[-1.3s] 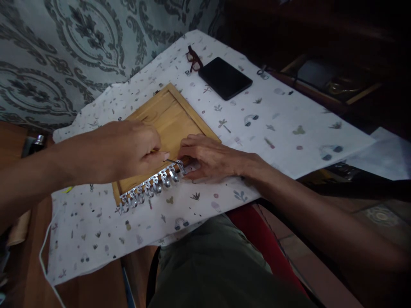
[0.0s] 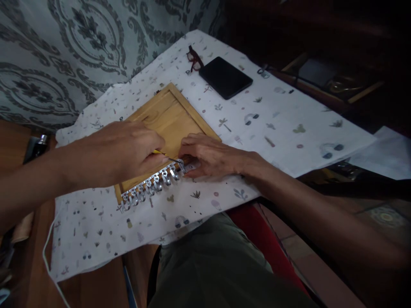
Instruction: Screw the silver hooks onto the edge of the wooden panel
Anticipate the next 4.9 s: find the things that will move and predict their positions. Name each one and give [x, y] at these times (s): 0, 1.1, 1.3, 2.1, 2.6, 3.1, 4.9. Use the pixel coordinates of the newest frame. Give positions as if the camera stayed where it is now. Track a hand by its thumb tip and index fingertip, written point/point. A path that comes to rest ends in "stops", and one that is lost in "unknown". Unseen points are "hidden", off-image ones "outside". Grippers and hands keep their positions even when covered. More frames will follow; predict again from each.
yellow and black screwdriver: [157, 152] [171, 160] [169, 161] [174, 160] [174, 160] [174, 161] hidden
left hand: [163, 155]/[147, 161] [147, 163]/[151, 168] [160, 164]/[149, 173] [140, 158]/[151, 163] [149, 161]/[151, 170] [182, 146]/[177, 143] [170, 113]/[179, 137]

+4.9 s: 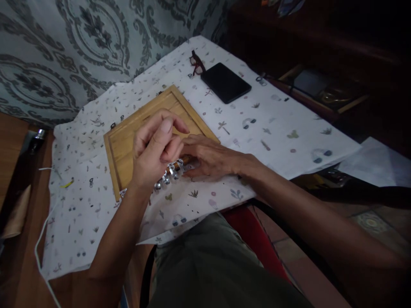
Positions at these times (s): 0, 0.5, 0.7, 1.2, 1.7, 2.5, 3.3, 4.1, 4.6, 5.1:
yellow and black screwdriver: hidden [156, 154] [158, 154] [163, 155] [161, 148] [171, 159] [165, 148] [175, 156] [149, 164] [128, 170]
left hand: [177, 112]/[184, 135] [123, 111]/[165, 131] [153, 104]/[171, 129] [157, 107]/[171, 127] [178, 107]/[182, 124] [150, 107]/[169, 135] [171, 105]/[182, 124] [165, 93]/[185, 131] [176, 111]/[183, 138] [151, 146]/[156, 164]

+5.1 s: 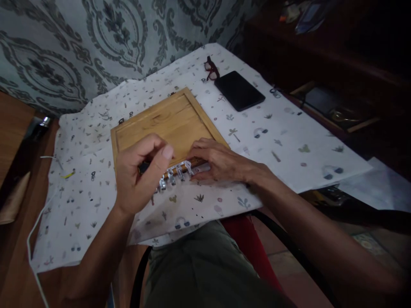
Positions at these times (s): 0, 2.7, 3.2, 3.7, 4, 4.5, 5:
yellow and black screwdriver: [145, 167] hidden hidden [171, 162] [160, 163] [159, 161] [160, 157]
left hand: [171, 144]/[173, 163] [148, 227]/[158, 235] [172, 219]/[173, 200] [195, 183]/[182, 168] [191, 177]/[183, 167] [191, 176]/[184, 168] [197, 177]/[184, 167]

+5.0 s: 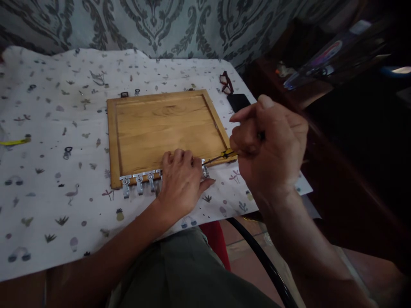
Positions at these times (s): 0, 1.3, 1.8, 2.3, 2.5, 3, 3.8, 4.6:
yellow and black screwdriver: [230, 152] [224, 146] [222, 150] [222, 155] [222, 156] [221, 151] [223, 155] [223, 154]
right hand: [266, 83]/[237, 121] [213, 122]/[189, 121] [229, 98]/[215, 125] [249, 90]/[223, 129] [266, 86]/[228, 128] [224, 109]/[207, 128] [236, 102]/[218, 120] [246, 105]/[232, 121]

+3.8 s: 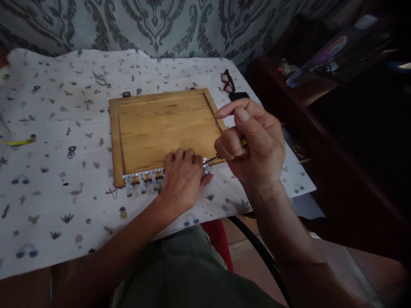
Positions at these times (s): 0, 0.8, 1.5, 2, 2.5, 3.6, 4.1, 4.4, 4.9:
yellow and black screwdriver: [226, 152] [226, 151] [230, 149] [226, 149] [225, 150] [215, 154] [216, 154] [212, 154] [226, 148]
right hand: [239, 99]/[221, 117] [249, 101]/[235, 118] [260, 99]/[248, 116] [251, 100]/[242, 115] [254, 103]/[234, 117] [241, 103]/[247, 151] [242, 100]/[247, 151] [255, 103]/[256, 158] [267, 89]/[273, 145]

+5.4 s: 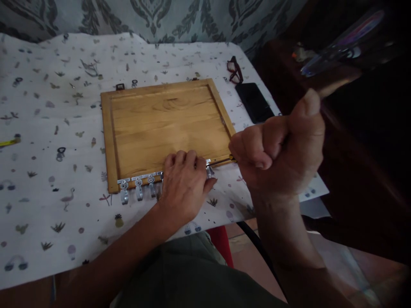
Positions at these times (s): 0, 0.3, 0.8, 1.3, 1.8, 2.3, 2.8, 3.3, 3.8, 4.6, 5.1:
yellow and black screwdriver: [232, 157] [240, 155] [265, 155] [278, 147] [258, 166] [255, 169] [245, 169] [243, 166] [249, 151] [235, 154] [249, 158]
right hand: [295, 82]/[280, 159] [277, 105]/[259, 156] [286, 126]/[269, 168] [293, 97]/[248, 162] [270, 123]/[268, 161] [266, 105]/[265, 163] [272, 100]/[256, 162] [283, 96]/[264, 162] [261, 102]/[266, 161] unknown

